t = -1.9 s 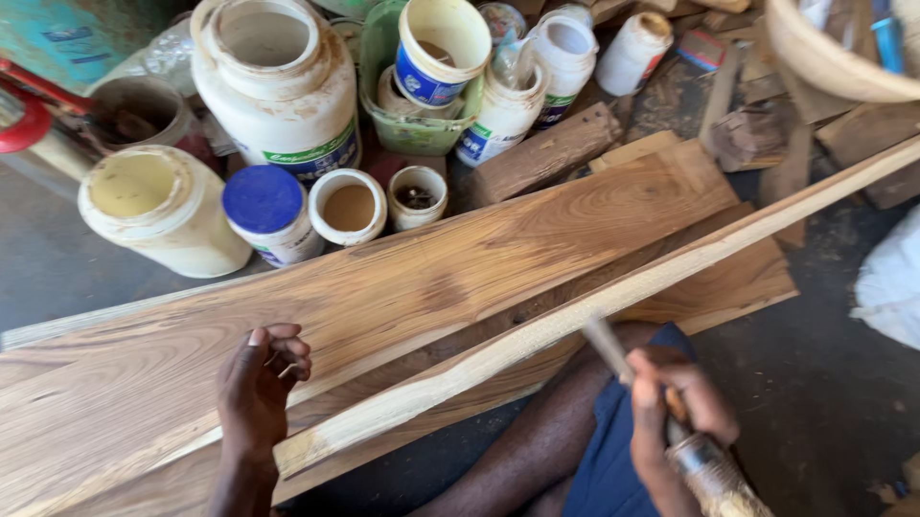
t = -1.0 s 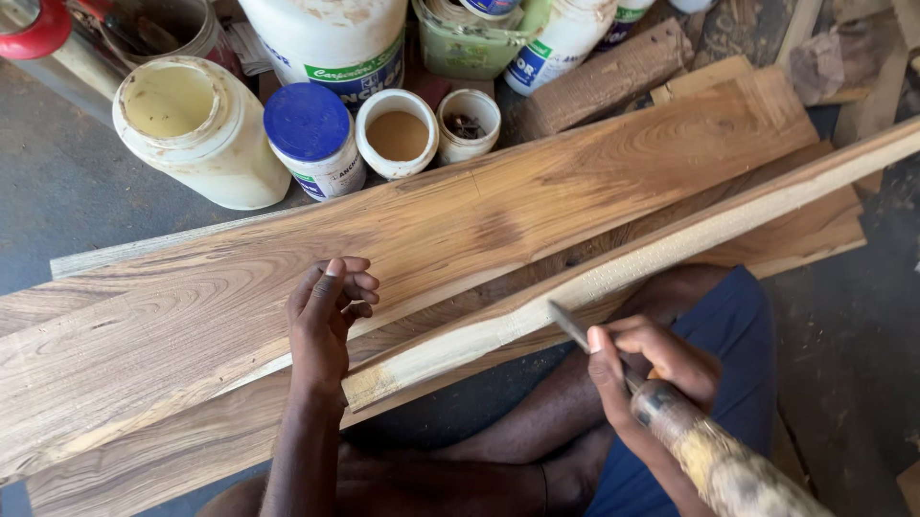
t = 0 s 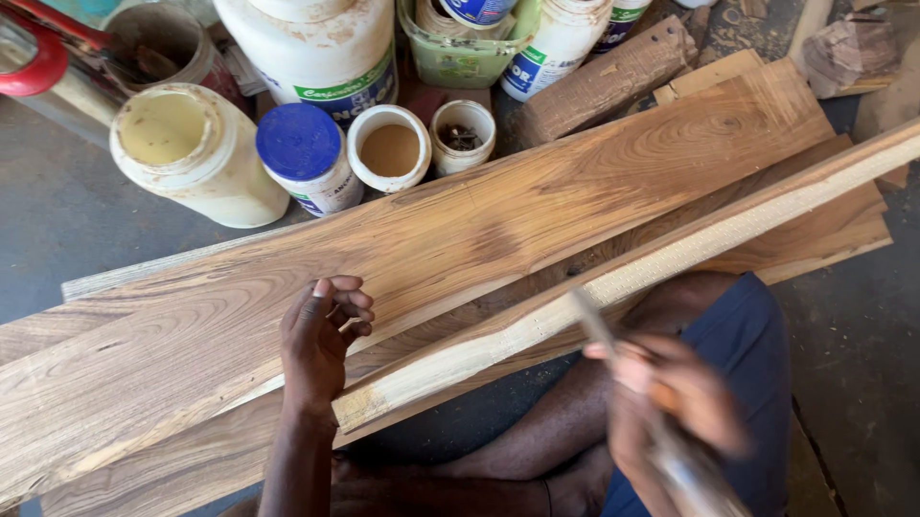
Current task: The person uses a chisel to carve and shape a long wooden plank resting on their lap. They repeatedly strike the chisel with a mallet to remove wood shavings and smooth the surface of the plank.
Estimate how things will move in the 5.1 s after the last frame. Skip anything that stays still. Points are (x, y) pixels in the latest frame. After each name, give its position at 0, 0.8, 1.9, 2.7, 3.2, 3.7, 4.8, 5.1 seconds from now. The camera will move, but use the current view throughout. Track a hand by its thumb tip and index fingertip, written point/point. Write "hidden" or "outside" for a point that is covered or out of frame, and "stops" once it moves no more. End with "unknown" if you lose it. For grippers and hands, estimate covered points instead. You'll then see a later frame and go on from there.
metal chisel with wooden handle: (663, 435) (647, 420) (680, 447) (640, 430) (658, 413) (698, 424) (701, 441) (679, 425)
left hand: (321, 288)/(352, 287) (314, 289)/(349, 287) (309, 288)/(343, 287) (304, 292)/(340, 290) (305, 293)/(341, 290) (305, 296)/(341, 291) (304, 287)/(341, 286) (302, 287)/(338, 286)
right hand: (621, 337)/(613, 340) (620, 352)/(624, 345) (651, 400)/(627, 381) (600, 360)/(597, 344) (603, 364)/(607, 346) (660, 368)/(654, 341) (675, 374)/(641, 347) (639, 389)/(631, 354)

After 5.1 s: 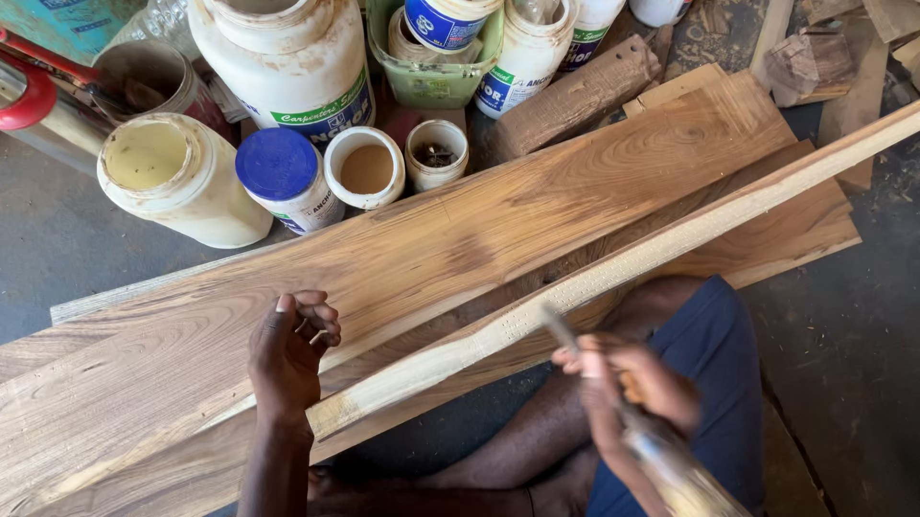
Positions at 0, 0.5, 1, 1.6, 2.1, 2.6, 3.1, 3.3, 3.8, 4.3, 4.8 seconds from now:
metal chisel with wooden handle: (635, 427) (676, 435) (604, 410) (641, 412) (672, 437) (635, 415) (643, 414) (664, 432) (623, 408) (644, 405) (677, 414)
right hand: (598, 393)/(589, 359) (646, 378)/(649, 371) (554, 355)/(556, 339) (608, 369)/(607, 338) (657, 387)/(639, 378) (590, 372)/(587, 358) (612, 382)/(596, 345) (612, 366)/(601, 350) (582, 362)/(581, 343) (603, 382)/(606, 338) (654, 353)/(666, 336)

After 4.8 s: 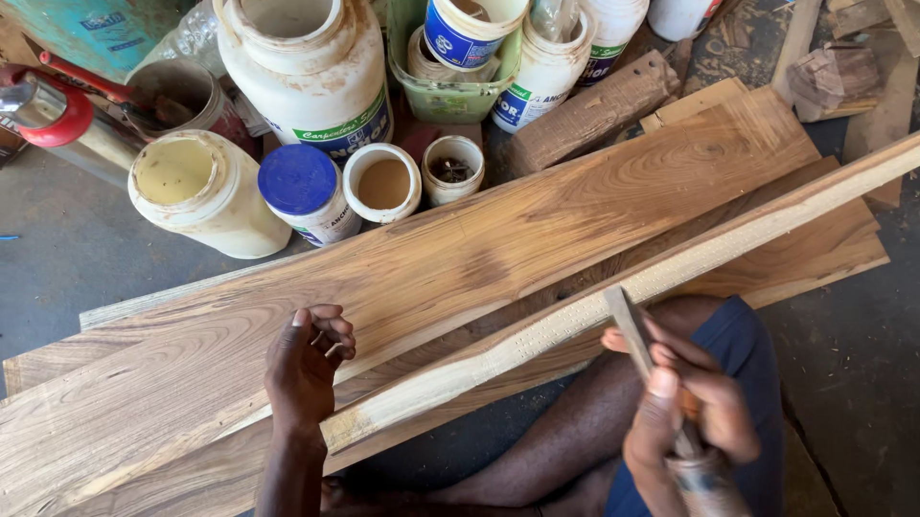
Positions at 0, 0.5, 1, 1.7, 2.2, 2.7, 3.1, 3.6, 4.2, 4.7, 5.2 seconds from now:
metal chisel with wooden handle: (680, 434) (630, 420) (640, 424) (635, 424) (681, 429) (700, 462) (685, 490) (728, 483) (675, 464) (641, 442) (584, 443)
left hand: (297, 318)/(333, 315) (292, 321)/(329, 316) (292, 321)/(329, 316) (288, 319)/(325, 314) (287, 320)/(326, 315) (284, 320)/(322, 315) (312, 349)/(354, 348) (283, 433)/(314, 394) outside (311, 432)/(299, 481) (319, 367)/(345, 391)
right hand: (657, 371)/(669, 354) (587, 365)/(586, 344) (593, 372)/(592, 351) (603, 373)/(601, 351) (638, 376)/(629, 350) (670, 404)/(657, 391) (657, 448)/(648, 431) (716, 436)/(687, 415) (652, 421)/(637, 405) (619, 417)/(624, 398) (560, 425)/(569, 421)

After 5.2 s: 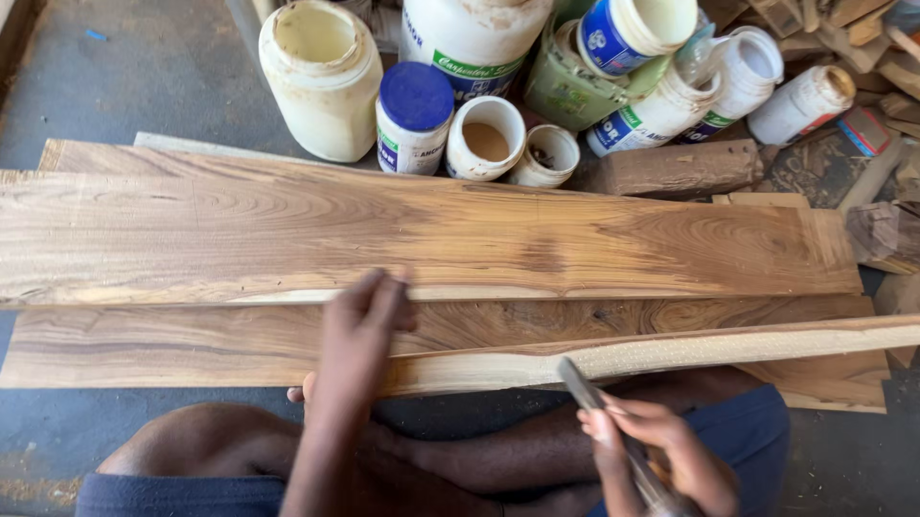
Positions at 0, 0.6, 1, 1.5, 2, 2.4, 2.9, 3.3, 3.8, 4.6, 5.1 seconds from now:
metal chisel with wooden handle: (630, 455) (666, 454) (644, 452) (651, 450) (602, 460) (598, 463) (608, 465) (609, 469) (634, 474) (635, 475) (614, 476)
left hand: (408, 272)/(412, 310) (450, 313)/(431, 320) (450, 319)/(438, 316) (449, 313)/(436, 297) (453, 315)/(438, 295) (453, 316)/(439, 291) (458, 312)/(438, 291) (458, 315)/(437, 292) stops
right hand: (609, 430)/(621, 429) (654, 443)/(628, 431) (655, 453)/(615, 412) (636, 436)/(608, 415) (574, 434)/(579, 419) (565, 431)/(580, 418) (587, 458)/(589, 417) (593, 455)/(597, 427) (623, 455)/(598, 441) (627, 449)/(608, 424) (620, 460)/(586, 437)

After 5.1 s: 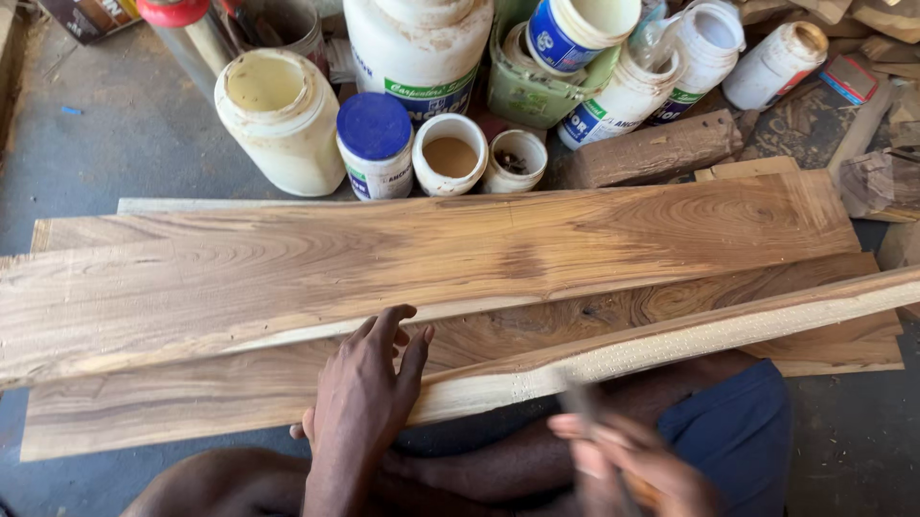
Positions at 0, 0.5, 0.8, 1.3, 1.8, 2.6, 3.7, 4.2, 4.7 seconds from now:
metal chisel with wooden handle: (607, 460) (581, 460) (618, 451) (592, 463) (605, 463) (610, 468) (612, 473) (650, 467) (625, 472)
right hand: (611, 443)/(576, 425) (550, 439)/(561, 424) (620, 417)/(582, 401) (565, 443)/(569, 423) (579, 438)/(578, 420) (594, 462)/(591, 435) (577, 441)/(582, 430) (661, 425)/(612, 399) (607, 421)/(594, 402)

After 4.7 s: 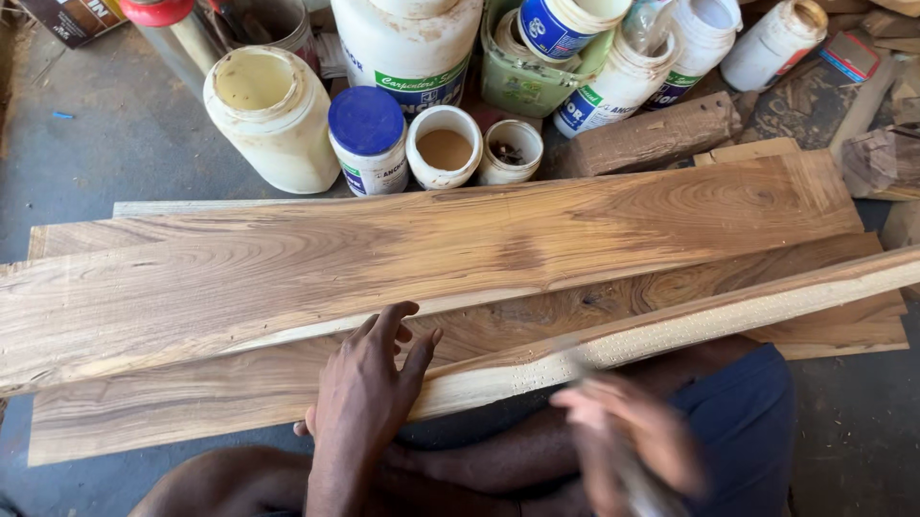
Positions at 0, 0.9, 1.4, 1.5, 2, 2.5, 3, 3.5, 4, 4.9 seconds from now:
metal chisel with wooden handle: (624, 455) (610, 438) (630, 453) (657, 455) (603, 451) (622, 443) (643, 456) (645, 458) (625, 463) (638, 456)
right hand: (605, 406)/(591, 387) (575, 411)/(582, 394) (603, 385)/(572, 386) (638, 441)/(633, 408) (559, 413)/(570, 396) (584, 400)/(597, 384) (617, 389)/(588, 378) (635, 428)/(611, 415) (592, 433)/(601, 421) (598, 419)/(594, 408)

